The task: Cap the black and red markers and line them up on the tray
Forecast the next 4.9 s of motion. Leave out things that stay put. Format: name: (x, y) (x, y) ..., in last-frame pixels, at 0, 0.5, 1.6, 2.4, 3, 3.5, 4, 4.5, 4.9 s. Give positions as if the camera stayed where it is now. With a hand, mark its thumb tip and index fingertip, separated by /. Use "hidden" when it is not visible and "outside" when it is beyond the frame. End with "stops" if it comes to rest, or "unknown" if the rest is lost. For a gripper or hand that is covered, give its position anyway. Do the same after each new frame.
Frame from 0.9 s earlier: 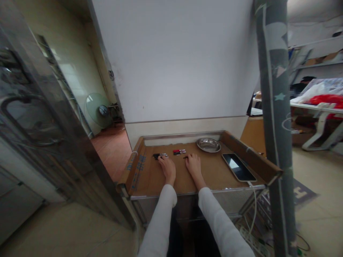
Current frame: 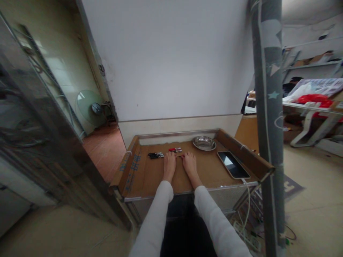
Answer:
black marker: (176, 151) (176, 151) (176, 151) (176, 152) (178, 161) (161, 160) (156, 159) stops
left hand: (176, 156)/(175, 156) (176, 157)/(176, 157) (176, 158)/(177, 158) (176, 158)/(178, 150) (177, 161)/(177, 161) (163, 161)/(164, 159) (166, 163)/(170, 157) (173, 161)/(176, 161) (173, 158)/(177, 157)
right hand: (184, 156)/(184, 157) (185, 156)/(183, 156) (184, 158)/(182, 158) (185, 159)/(184, 158) (184, 160)/(183, 159) (184, 159)/(182, 155) (182, 155)/(180, 150) (183, 156)/(183, 155) (183, 156)/(182, 156)

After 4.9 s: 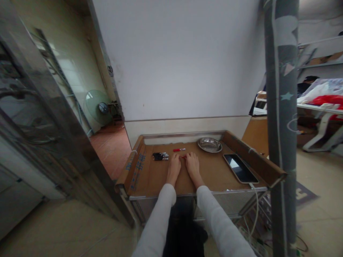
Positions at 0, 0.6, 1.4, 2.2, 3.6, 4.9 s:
red marker: (179, 150) (179, 150) (179, 150) (181, 149) (162, 160) (165, 163)
left hand: (178, 159)/(182, 158) (178, 158)/(181, 156) (179, 155)/(182, 155) (182, 153)/(183, 149) (164, 162)/(167, 160) (165, 165)/(164, 164)
right hand: (188, 158)/(187, 158) (186, 159)/(184, 159) (186, 157)/(183, 157) (188, 159)/(187, 159) (187, 167)/(185, 162) (187, 157)/(183, 157)

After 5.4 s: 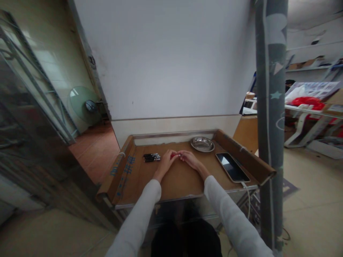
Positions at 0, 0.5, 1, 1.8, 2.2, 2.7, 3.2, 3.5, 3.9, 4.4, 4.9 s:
black marker: (152, 161) (152, 161) (152, 161) (152, 161) (152, 161) (152, 161) (154, 163) (156, 164) (175, 165) (179, 154) (176, 161)
left hand: (177, 155)/(177, 154) (176, 152)/(176, 146) (171, 149)/(171, 147) (169, 155)/(171, 155) (172, 158)/(174, 156) (172, 157)/(171, 157) (159, 159)/(160, 157) (157, 165)/(158, 164) (177, 165)/(178, 161) (176, 148)/(174, 145) (170, 160)/(170, 159)
right hand: (181, 152)/(179, 153) (182, 152)/(179, 150) (183, 152)/(180, 151) (175, 162)/(173, 158) (179, 160)/(177, 161) (180, 157)/(176, 158) (183, 157)/(180, 158) (182, 157)/(179, 157) (181, 159)/(178, 160) (184, 159)/(181, 157) (186, 159)/(184, 155)

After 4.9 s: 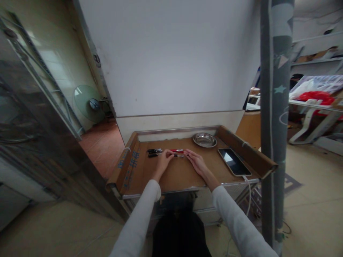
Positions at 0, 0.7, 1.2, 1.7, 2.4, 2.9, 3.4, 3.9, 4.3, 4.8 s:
black marker: (155, 155) (155, 155) (155, 155) (155, 155) (157, 156) (176, 160) (180, 157) (179, 156) (175, 154) (177, 157)
left hand: (173, 155)/(173, 154) (182, 160)/(183, 160) (175, 158)/(176, 157) (173, 156)/(175, 156) (158, 158)/(158, 156) (179, 162)/(181, 159) (175, 158)/(179, 154) (175, 156)/(178, 153) (169, 153)/(170, 150) (174, 159)/(174, 158)
right hand: (188, 154)/(187, 150) (184, 160)/(182, 151) (181, 161)/(179, 152) (183, 156)/(181, 156) (182, 155)/(181, 157) (180, 154)/(177, 156) (182, 156)/(179, 155) (183, 155)/(180, 154) (183, 156)/(181, 153) (185, 155)/(183, 153)

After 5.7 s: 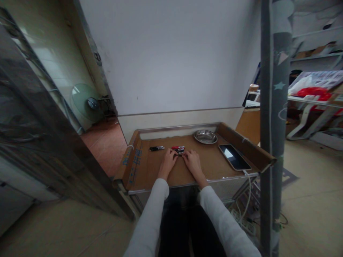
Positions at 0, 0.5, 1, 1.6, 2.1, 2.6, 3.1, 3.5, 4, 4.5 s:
black marker: (158, 149) (158, 149) (158, 149) (157, 151) (180, 155) (176, 151) (176, 156) (178, 155) stops
left hand: (176, 156)/(178, 156) (173, 153)/(175, 153) (159, 153)/(160, 150) (160, 154)/(159, 153) (181, 158)/(183, 156) (172, 144)/(171, 142) (171, 151)/(170, 151) (173, 157)/(176, 156) (174, 163)/(177, 162) (180, 158)/(181, 159)

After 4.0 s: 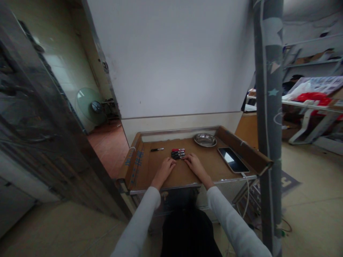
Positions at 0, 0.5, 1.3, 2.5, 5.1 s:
black marker: (157, 149) (157, 149) (157, 149) (179, 152) (178, 160)
left hand: (174, 165)/(177, 163) (180, 160)/(181, 161) (164, 156)/(165, 152) (178, 144)/(176, 141) unknown
right hand: (186, 160)/(183, 159) (186, 158)/(184, 158) (185, 156)/(185, 158) (183, 154)/(182, 152) (187, 160)/(184, 160)

